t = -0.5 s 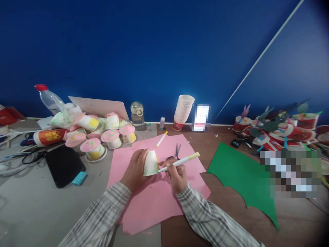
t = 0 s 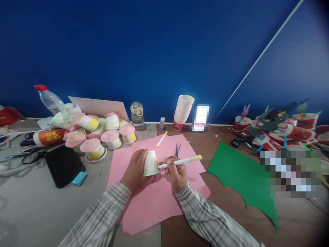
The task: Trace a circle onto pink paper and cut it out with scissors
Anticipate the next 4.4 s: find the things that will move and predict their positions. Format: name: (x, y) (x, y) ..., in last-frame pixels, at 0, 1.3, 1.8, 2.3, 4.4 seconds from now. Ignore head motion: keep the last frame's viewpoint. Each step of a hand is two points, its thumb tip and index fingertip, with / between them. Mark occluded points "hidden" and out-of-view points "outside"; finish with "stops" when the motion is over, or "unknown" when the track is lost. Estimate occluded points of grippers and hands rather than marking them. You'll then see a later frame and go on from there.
white marker with pale yellow-green cap: (180, 162) (179, 161) (183, 164) (181, 168) (173, 172)
right hand: (170, 160)/(164, 165) (169, 160)/(164, 167) (174, 157)/(170, 151) (169, 160)/(169, 152) (165, 162)/(165, 152)

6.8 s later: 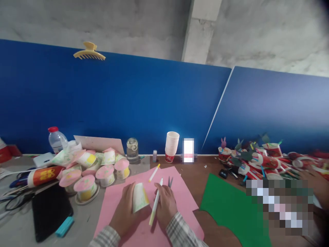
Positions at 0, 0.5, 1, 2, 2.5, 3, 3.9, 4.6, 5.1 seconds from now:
white paper cup with yellow and green coloring: (140, 198) (141, 198) (141, 198) (140, 183) (145, 185) stops
white marker with pale yellow-green cap: (156, 202) (153, 204) (150, 201) (143, 193) (130, 189) (118, 178) (139, 186) (138, 189) (137, 189)
left hand: (146, 207)/(137, 182) (145, 206)/(137, 183) (146, 209)/(139, 183) (140, 201)/(141, 192) (139, 197)/(136, 194) (122, 185)/(124, 184) (131, 192)/(133, 190) stops

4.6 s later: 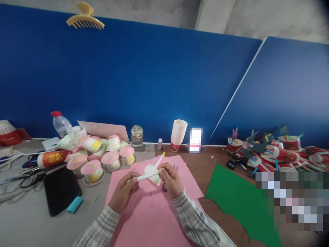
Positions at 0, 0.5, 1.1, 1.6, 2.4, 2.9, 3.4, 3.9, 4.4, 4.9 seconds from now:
white paper cup with yellow and green coloring: (153, 174) (153, 174) (153, 174) (153, 174) (143, 180) (146, 184) (146, 187) (148, 190) stops
white marker with pale yellow-green cap: (144, 177) (143, 177) (141, 180) (142, 173) (143, 164) stops
white marker with bright yellow ends: (160, 160) (160, 160) (160, 160) (160, 160) (160, 160) (160, 161) (168, 151) (151, 171) (155, 171) (171, 155)
right hand: (160, 169)/(158, 170) (157, 170)/(155, 172) (155, 171)/(154, 175) (166, 171)/(162, 162) (155, 185)/(148, 176) (159, 165)/(155, 161) (167, 151)/(167, 154) (147, 172)/(147, 174) (150, 171)/(147, 175) (169, 155)/(166, 152)

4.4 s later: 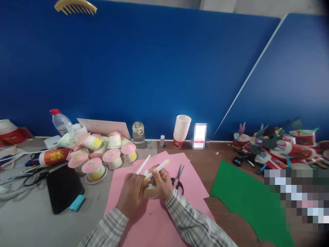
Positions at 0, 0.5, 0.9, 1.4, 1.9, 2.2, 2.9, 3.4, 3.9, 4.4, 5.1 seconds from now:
white paper cup with yellow and green coloring: (151, 190) (151, 190) (148, 184) (145, 180) stops
white marker with bright yellow ends: (157, 169) (174, 153) (161, 169) (153, 177) (160, 173) (160, 173) (169, 181) (166, 196) (165, 194) stops
left hand: (145, 182)/(146, 187) (133, 174)/(136, 172) (152, 200)/(142, 167) (150, 190)/(142, 170) (150, 194)/(142, 168) (148, 186)/(138, 168) (146, 185)/(139, 166) (148, 187)/(140, 169) stops
right hand: (152, 169)/(149, 173) (172, 152)/(168, 149) (154, 171)/(155, 162) (147, 197)/(144, 173) (151, 185)/(153, 168) (154, 185)/(152, 168) (164, 176)/(158, 174) (155, 188)/(153, 188) stops

